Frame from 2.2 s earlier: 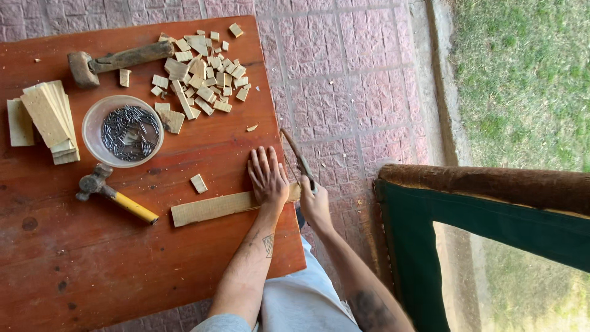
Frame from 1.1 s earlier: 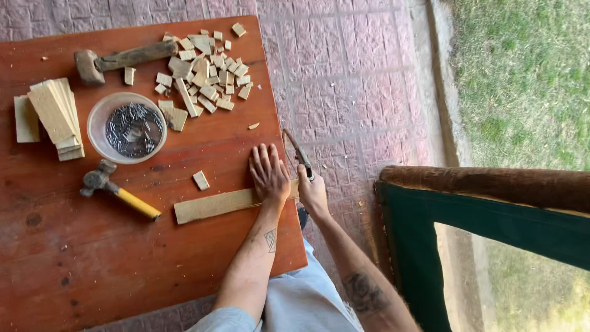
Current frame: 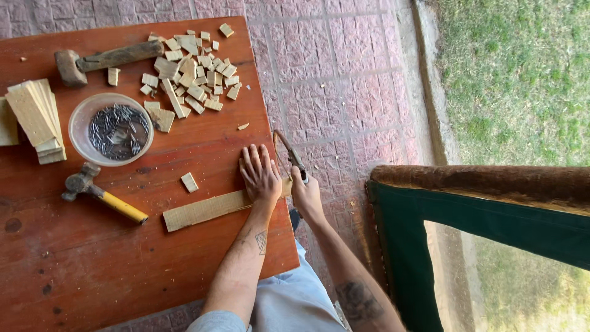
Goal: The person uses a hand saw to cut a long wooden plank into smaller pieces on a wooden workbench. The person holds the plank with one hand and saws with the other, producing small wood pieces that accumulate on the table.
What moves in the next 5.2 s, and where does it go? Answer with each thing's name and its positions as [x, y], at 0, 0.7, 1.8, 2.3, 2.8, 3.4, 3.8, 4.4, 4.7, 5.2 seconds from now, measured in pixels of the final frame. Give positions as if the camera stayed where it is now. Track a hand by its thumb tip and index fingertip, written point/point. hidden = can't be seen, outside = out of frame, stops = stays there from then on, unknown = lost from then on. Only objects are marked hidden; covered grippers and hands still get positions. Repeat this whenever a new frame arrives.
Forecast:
metal-framed hacksaw: [292, 158] [310, 189] [314, 207] [305, 177] [287, 154] [303, 168] [308, 170] [292, 154] [305, 175] [299, 157]
right hand: [296, 167]/[295, 188] [314, 216]/[320, 236] [322, 250]/[336, 271] [307, 205]/[314, 220] [285, 165]/[289, 177] [306, 193]/[310, 212] [310, 192]/[314, 208] [290, 172]/[295, 186] [308, 199]/[313, 217] [300, 181]/[300, 189]

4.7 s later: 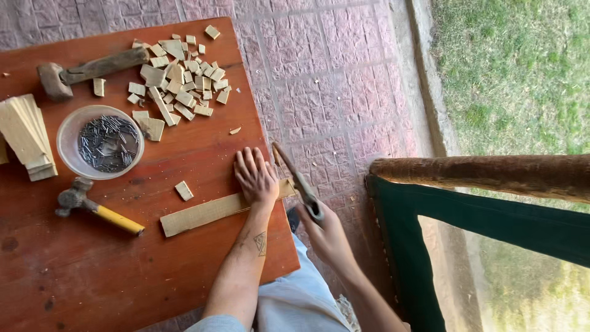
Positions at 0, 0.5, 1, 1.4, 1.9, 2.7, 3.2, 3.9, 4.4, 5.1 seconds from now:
metal-framed hacksaw: [298, 180] [292, 160] [291, 165] [307, 188] [287, 160] [307, 173] [287, 154] [288, 152] [285, 156] [291, 166]
right hand: [302, 204]/[308, 222] [294, 183]/[295, 192] [291, 188]/[294, 197] [309, 218]/[321, 233] [288, 180]/[292, 189] [312, 195]/[315, 209] [290, 172]/[292, 181] [292, 174]/[295, 185] [286, 174]/[288, 182] [290, 184]/[294, 192]

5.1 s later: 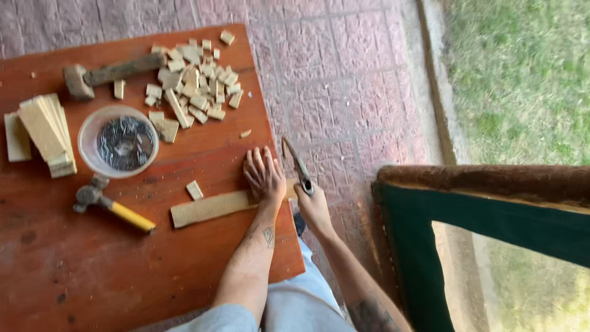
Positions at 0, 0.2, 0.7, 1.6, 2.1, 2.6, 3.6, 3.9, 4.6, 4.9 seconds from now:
metal-framed hacksaw: [300, 165] [310, 181] [302, 166] [323, 198] [322, 188] [318, 199] [295, 153] [302, 167] [297, 161] [310, 182]
left hand: [275, 155]/[266, 144] [273, 154]/[266, 144] [274, 151]/[266, 140] [275, 157]/[265, 144] [272, 158]/[266, 146] [257, 194]/[259, 173] [261, 209]/[277, 192] stops
right hand: [298, 182]/[302, 191] [311, 205]/[317, 221] [304, 191]/[306, 205] [331, 241]/[334, 250] [328, 219]/[338, 238] [324, 226]/[329, 242] [298, 178]/[299, 186] [306, 192]/[308, 204] [300, 182]/[302, 190] [314, 212]/[317, 225]

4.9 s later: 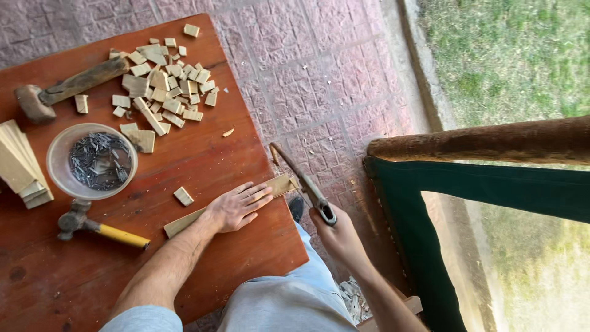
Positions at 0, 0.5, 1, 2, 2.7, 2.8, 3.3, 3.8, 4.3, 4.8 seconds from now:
metal-framed hacksaw: [304, 183] [287, 159] [287, 166] [298, 169] [300, 176] [296, 172] [295, 170] [287, 158] [290, 163] [308, 185]
right hand: [312, 213]/[318, 225] [292, 188]/[296, 193] [289, 189]/[297, 196] [309, 195]/[312, 206] [304, 200]/[308, 211] [304, 197]/[307, 208] [303, 200]/[308, 207] [295, 188]/[299, 195] [295, 192]/[299, 200] [312, 210]/[318, 222]

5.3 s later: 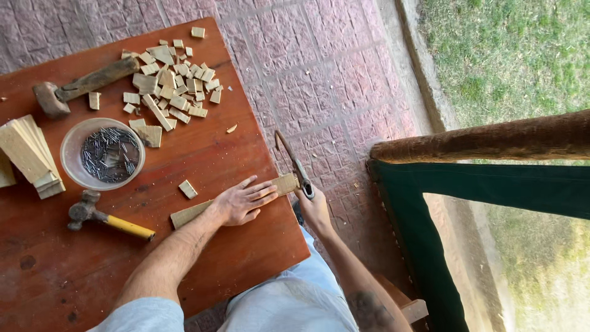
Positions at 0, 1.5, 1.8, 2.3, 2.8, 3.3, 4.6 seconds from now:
metal-framed hacksaw: [295, 162] [316, 186] [305, 194] [301, 194] [301, 194] [300, 194] [277, 162]
right hand: [298, 190]/[302, 196] [325, 227]/[329, 239] [313, 231]/[317, 244] [308, 229]/[319, 242] [309, 229]/[319, 245] [302, 224]/[314, 240] [276, 186]/[284, 195]

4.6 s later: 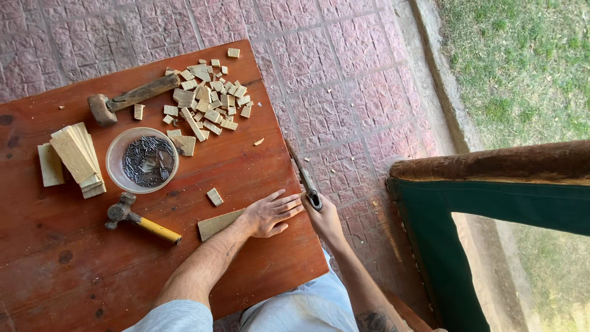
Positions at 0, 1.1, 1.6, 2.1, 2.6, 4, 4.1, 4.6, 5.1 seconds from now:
metal-framed hacksaw: [303, 174] [308, 178] [305, 169] [314, 164] [306, 175] [324, 191] stops
left hand: [287, 225]/[301, 209] [289, 224]/[305, 205] [289, 226]/[302, 208] [290, 224]/[307, 205] [289, 225]/[305, 208] [277, 183]/[271, 166] [276, 182]/[270, 167] [281, 177]/[273, 165] [293, 175]/[280, 159]
right hand: [301, 198]/[308, 207] [308, 205]/[313, 216] [303, 195]/[308, 203] [309, 183]/[314, 198] [303, 195]/[308, 204] [327, 219]/[330, 234] [325, 219]/[329, 234] [324, 224]/[333, 239] [323, 219]/[332, 231]

